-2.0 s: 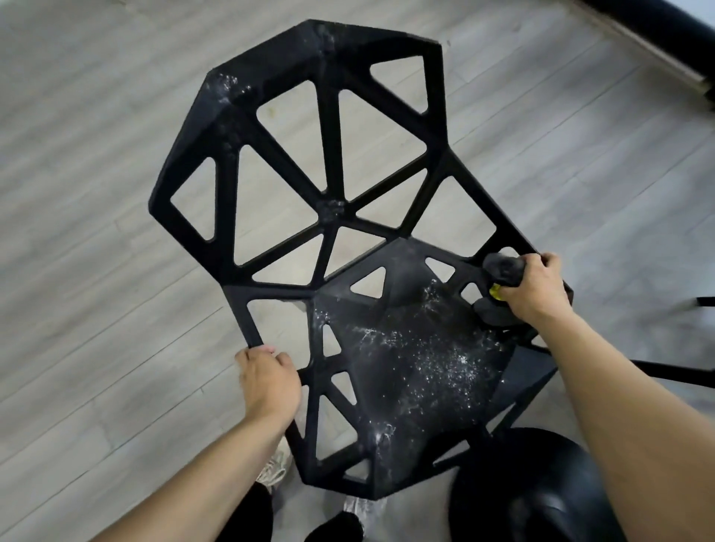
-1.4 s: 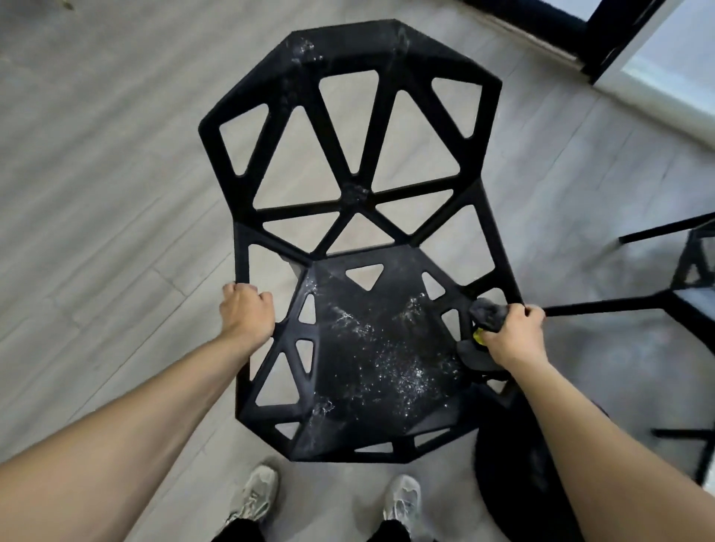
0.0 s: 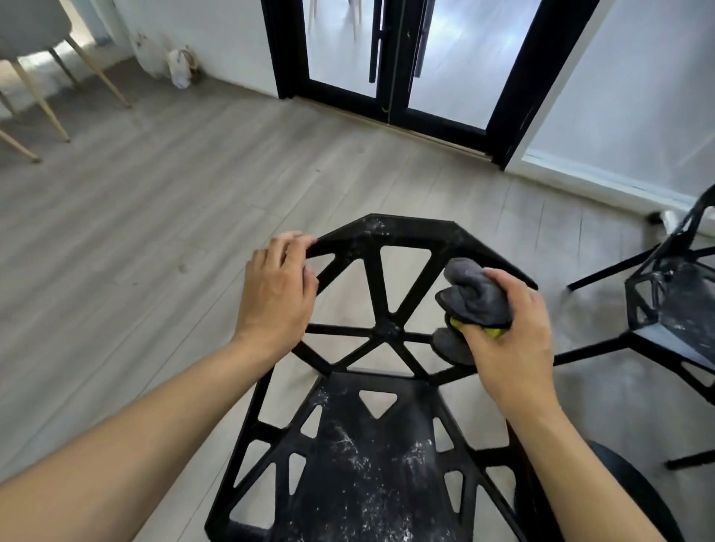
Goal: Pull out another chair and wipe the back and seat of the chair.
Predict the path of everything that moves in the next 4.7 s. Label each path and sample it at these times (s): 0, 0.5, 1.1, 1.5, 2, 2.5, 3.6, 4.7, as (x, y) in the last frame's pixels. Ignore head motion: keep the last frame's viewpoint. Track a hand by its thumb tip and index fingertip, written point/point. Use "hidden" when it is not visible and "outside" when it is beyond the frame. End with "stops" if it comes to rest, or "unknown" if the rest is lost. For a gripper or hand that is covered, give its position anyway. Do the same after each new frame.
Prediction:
black geometric cut-out chair: (380, 378) (367, 360) (376, 349) (375, 349) (377, 352) (366, 354) (384, 361) (394, 364)
gray and yellow cleaning cloth: (471, 307) (382, 222) (399, 229) (336, 222) (512, 283) (330, 228) (310, 243) (386, 227)
left hand: (305, 266)/(310, 240) (325, 234)/(331, 242) (323, 233)/(330, 242) (320, 239)/(325, 248) (315, 242)/(320, 249) (315, 242)/(319, 254) (319, 287)/(331, 292) (363, 226)/(355, 237)
right hand: (462, 322)/(482, 274) (380, 253)/(378, 207) (400, 222)/(409, 201) (350, 203)/(357, 202) (541, 254)/(538, 261) (324, 201)/(339, 202) (316, 251)/(303, 233) (388, 225)/(394, 194)

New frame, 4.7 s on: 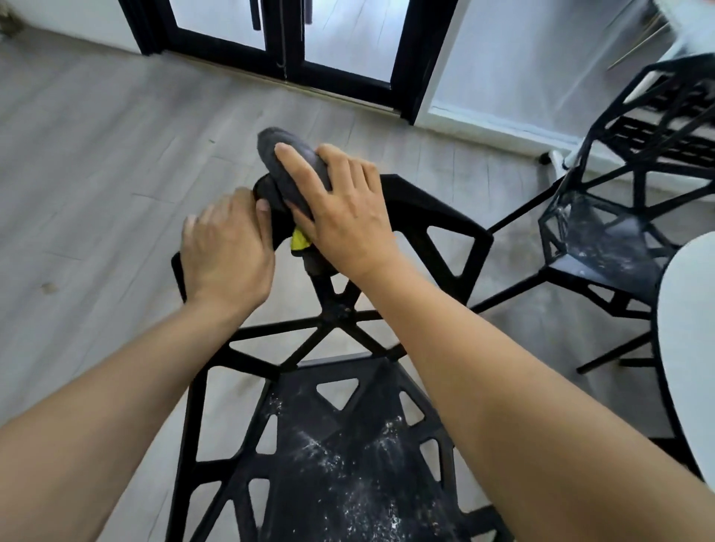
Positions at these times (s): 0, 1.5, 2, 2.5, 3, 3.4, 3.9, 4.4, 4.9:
black geometric cut-out chair: (333, 364) (332, 411) (325, 410) (323, 409) (320, 410) (323, 406) (327, 402) (324, 402) (315, 419)
gray and yellow cleaning cloth: (293, 196) (456, 248) (289, 248) (326, 315) (328, 306) (339, 247) (312, 281) (336, 295) (288, 335)
left hand: (259, 198)/(253, 214) (210, 295)/(174, 252) (205, 352)/(180, 318) (224, 344)/(180, 315) (221, 342)/(173, 315) (224, 342)/(176, 315) (228, 339)/(180, 312) (227, 337)/(182, 309) (198, 396)/(191, 367)
right hand: (294, 193)/(294, 150) (473, 237)/(504, 220) (303, 251)/(295, 224) (338, 330)/(327, 314) (336, 325)/(334, 302) (358, 265)/(358, 236) (329, 294)/(305, 281) (343, 310)/(342, 288) (285, 313)/(298, 301)

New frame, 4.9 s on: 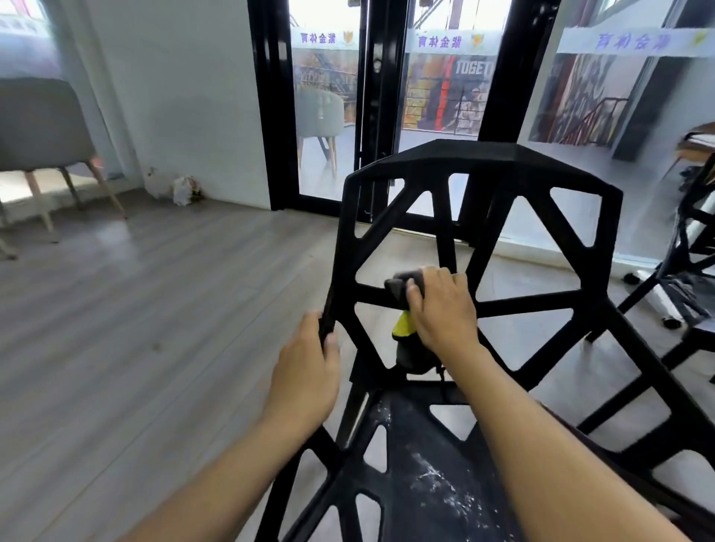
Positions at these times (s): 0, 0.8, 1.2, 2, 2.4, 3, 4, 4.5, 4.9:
gray and yellow cleaning cloth: (409, 315) (343, 332) (330, 313) (363, 377) (329, 313) (270, 454) (242, 538) (406, 387) (357, 408)
left hand: (328, 331)/(326, 303) (314, 356)/(320, 337) (311, 357)/(326, 354) (312, 355)/(321, 345) (290, 355)/(323, 354) (312, 318)/(320, 333) (319, 322)/(323, 327) (308, 337)/(311, 297) (312, 335)/(312, 302)
right hand: (412, 281)/(421, 282) (353, 325)/(354, 293) (339, 326)/(334, 293) (374, 374)/(375, 352) (336, 298)/(333, 274) (284, 481)/(277, 434) outside/(250, 508) (404, 368)/(410, 353) (361, 413)/(369, 404)

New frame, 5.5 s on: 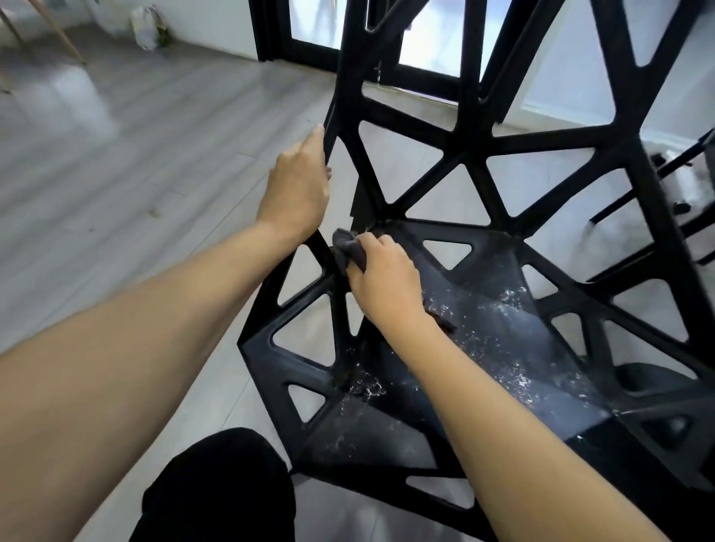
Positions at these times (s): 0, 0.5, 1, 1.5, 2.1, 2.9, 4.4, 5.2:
gray and yellow cleaning cloth: (350, 253) (386, 244) (345, 307) (511, 242) (393, 226) (493, 261) (455, 136) (513, 141)
left hand: (315, 162)/(325, 140) (312, 158)/(320, 127) (311, 159)/(330, 126) (381, 252)/(368, 216) (365, 258)/(353, 231) (367, 254)/(362, 216) (359, 274)/(351, 240) (361, 273)/(352, 250)
right hand: (351, 257)/(358, 246) (389, 227)/(389, 226) (348, 303)/(358, 293) (516, 242)/(536, 225) (412, 241)/(407, 224) (493, 227)/(504, 223) (467, 151)/(457, 122) (520, 145)/(526, 113)

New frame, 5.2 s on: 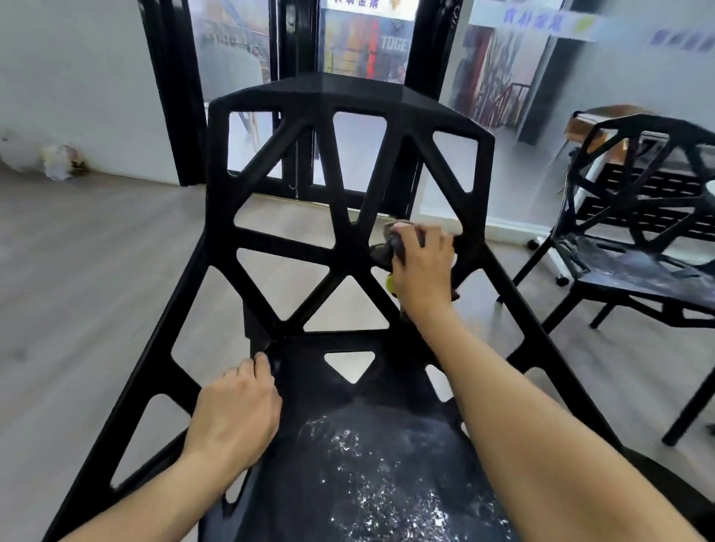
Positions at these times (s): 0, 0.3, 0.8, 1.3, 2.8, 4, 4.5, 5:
gray and yellow cleaning cloth: (393, 255) (380, 264) (433, 181) (455, 162) (399, 355) (313, 351) (337, 363) (350, 399)
left hand: (255, 411)/(243, 384) (333, 256)/(324, 221) (343, 251)/(329, 250) (335, 250)/(323, 258) (339, 249)/(325, 249) (216, 423)/(225, 387) (197, 462)/(206, 451) (175, 468)/(181, 468)
right hand: (400, 258)/(399, 232) (382, 262)/(384, 232) (439, 155)/(445, 129) (457, 156)/(477, 105) (387, 333)/(407, 329) (309, 344)/(308, 329) (331, 338)/(333, 328) (355, 395)/(350, 379)

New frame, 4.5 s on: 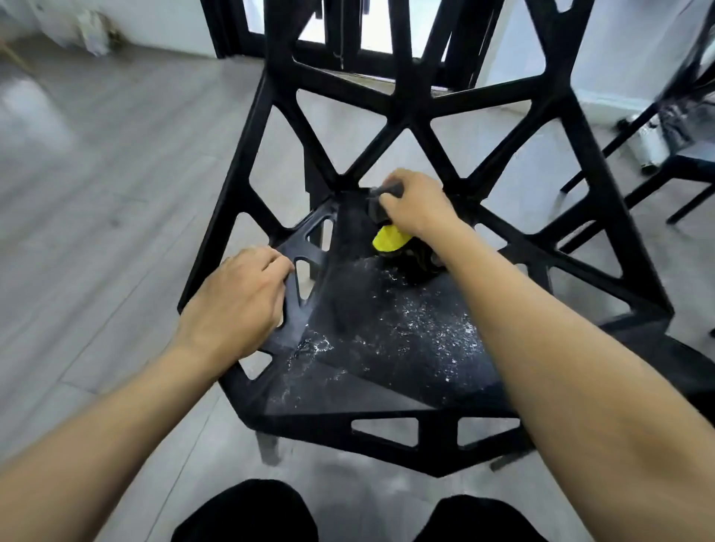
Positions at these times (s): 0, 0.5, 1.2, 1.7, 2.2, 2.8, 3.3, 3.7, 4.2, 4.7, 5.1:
gray and yellow cleaning cloth: (390, 220) (401, 252) (367, 269) (320, 294) (268, 359) (253, 357) (251, 348) (468, 327) (386, 306) (592, 416) (508, 349)
left hand: (276, 279)/(281, 277) (261, 280)/(265, 282) (255, 303)/(272, 281) (252, 297)/(265, 267) (255, 285)/(263, 256) (245, 285)/(260, 266) (246, 284)/(262, 271) (237, 291)/(258, 270) (304, 316)/(311, 299) (295, 312)/(303, 299) (353, 316)/(351, 306)
right hand: (385, 195)/(386, 187) (406, 247)/(402, 235) (373, 265)/(380, 254) (324, 287)/(334, 271) (272, 361)/(276, 333) (245, 368)/(269, 333) (230, 379)/(263, 337) (480, 318)/(495, 309) (396, 295)/(403, 285) (597, 421)/(606, 403) (517, 344)/(516, 317)

